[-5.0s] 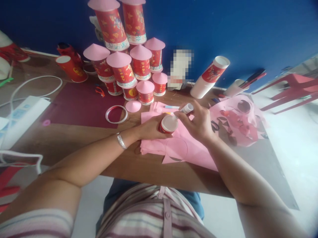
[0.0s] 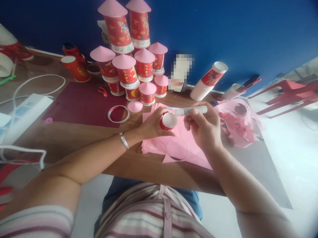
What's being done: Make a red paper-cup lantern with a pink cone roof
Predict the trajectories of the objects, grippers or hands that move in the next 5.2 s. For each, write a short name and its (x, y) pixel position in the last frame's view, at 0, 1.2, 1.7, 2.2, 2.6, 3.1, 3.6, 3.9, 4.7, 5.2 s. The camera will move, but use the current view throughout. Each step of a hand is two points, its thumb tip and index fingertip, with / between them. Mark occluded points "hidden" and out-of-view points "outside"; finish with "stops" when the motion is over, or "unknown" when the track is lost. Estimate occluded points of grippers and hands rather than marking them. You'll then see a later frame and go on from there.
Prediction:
white glue stick: (192, 110) (171, 120) (172, 120) (174, 120) (195, 101) (189, 107) (185, 106) (184, 108) (195, 105) (194, 106)
right hand: (191, 109)/(191, 111) (183, 118)/(181, 117) (182, 119)/(179, 118) (181, 122)/(180, 118) (200, 107)/(199, 106) (193, 109)/(193, 111) (189, 109)/(190, 110) (187, 111)/(189, 112) (199, 108)/(199, 106) (195, 110)/(194, 105)

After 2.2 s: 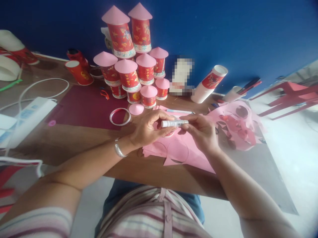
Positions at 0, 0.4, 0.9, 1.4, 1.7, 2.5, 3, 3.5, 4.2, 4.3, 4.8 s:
short red paper cup: hidden (168, 125) (168, 125) (168, 125) (168, 125) (170, 124) (170, 125) (171, 129) (173, 132) stops
white glue stick: (174, 124) (195, 104) (189, 110) (185, 109) (184, 111) (195, 107) stops
pink paper cone roof: (136, 108) (136, 108) (136, 108) (136, 108) (136, 108) (136, 108) (136, 108) (136, 108) (139, 109) (139, 109) (144, 112)
left hand: (177, 128)/(171, 122) (167, 109)/(168, 99) (162, 114)/(165, 114) (177, 107)/(173, 102) (178, 110)/(174, 106) (170, 133)/(171, 109) (171, 138)/(173, 117) (174, 141)/(176, 127) (139, 112)/(137, 107) (139, 115)/(136, 109) (139, 116)/(141, 110)
right hand: (182, 125)/(181, 120) (200, 110)/(200, 109) (194, 111)/(194, 113) (190, 111)/(191, 112) (188, 113)/(189, 114) (200, 110)/(199, 108) (196, 112)/(195, 107) (185, 117)/(182, 113) (182, 117)/(179, 115) stops

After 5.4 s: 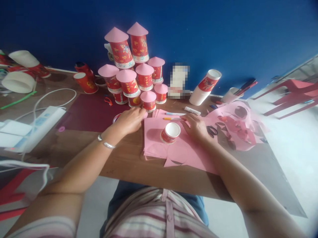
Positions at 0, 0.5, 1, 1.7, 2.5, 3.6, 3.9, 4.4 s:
pink paper cone roof: (145, 114) (140, 115) (174, 107) (180, 122) (176, 129) (174, 129) stops
left hand: (137, 120)/(144, 113) (136, 114)/(138, 112) (171, 102)/(175, 99) (176, 115)/(177, 109) (175, 129)/(162, 130) (171, 123)/(164, 127) (173, 125)/(164, 129) (172, 126)/(162, 130)
right hand: (182, 120)/(179, 119) (182, 120)/(179, 119) (186, 113)/(182, 120) (190, 121)/(192, 129) (183, 130)/(187, 137) (181, 130)/(185, 137) stops

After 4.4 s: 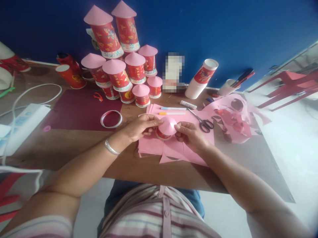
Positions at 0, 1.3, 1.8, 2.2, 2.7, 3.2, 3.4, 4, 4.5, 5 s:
left hand: (166, 121)/(156, 126) (166, 117)/(161, 123) (167, 118)/(164, 123) (168, 120)/(161, 124) (167, 119)/(161, 123) (165, 117)/(160, 122) (162, 114)/(160, 116) (167, 131)/(170, 117) (164, 117)/(163, 115) (167, 119)/(158, 125)
right hand: (174, 126)/(179, 133) (174, 126)/(179, 133) (174, 126)/(180, 134) (174, 126)/(179, 134) (174, 125)/(179, 134) (175, 123)/(179, 131) (178, 121)/(177, 118) (168, 133)/(169, 115) (167, 133)/(170, 113) (167, 133)/(171, 110)

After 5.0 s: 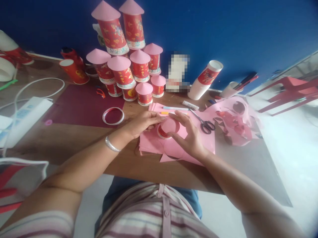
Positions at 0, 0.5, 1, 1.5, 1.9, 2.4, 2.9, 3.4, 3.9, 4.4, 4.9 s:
left hand: (170, 118)/(160, 124) (169, 119)/(160, 124) (169, 120)/(162, 124) (168, 120)/(162, 124) (169, 120)/(166, 116) (166, 129)/(169, 117) (167, 131)/(170, 117) (168, 131)/(173, 115) (169, 132)/(174, 112) (171, 133)/(175, 113) (174, 133)/(179, 112)
right hand: (168, 132)/(174, 109) (168, 132)/(174, 110) (168, 132)/(173, 110) (168, 132)/(172, 111) (168, 132)/(173, 111) (169, 132)/(174, 110) (168, 132)/(175, 110) (171, 132)/(178, 110) (174, 131)/(181, 109) (177, 128)/(182, 109) (176, 128)/(179, 112)

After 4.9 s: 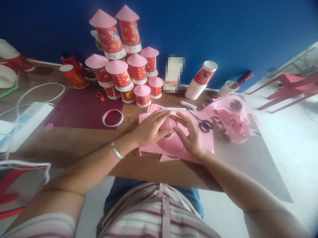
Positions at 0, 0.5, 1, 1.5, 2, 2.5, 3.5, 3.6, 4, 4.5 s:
short red paper cup: (167, 134) (167, 134) (167, 134) (165, 132) (164, 131) (162, 123) (163, 127) stops
pink paper cone roof: (168, 124) (167, 125) (167, 123) (168, 123) (167, 125) (163, 117) stops
left hand: (172, 133)/(177, 112) (171, 131)/(175, 110) (168, 128)/(172, 108) (165, 130)/(169, 108) (170, 136)/(170, 123) (169, 128)/(164, 112) (165, 125)/(162, 100) (165, 124)/(165, 100) (165, 124)/(169, 104) (164, 121)/(171, 107)
right hand: (174, 128)/(176, 112) (173, 130)/(177, 111) (172, 130)/(176, 108) (172, 127)/(176, 105) (162, 130)/(167, 103) (167, 116)/(170, 95) (172, 120)/(178, 100) (170, 122)/(178, 101) (169, 122)/(172, 103) (167, 123)/(172, 103)

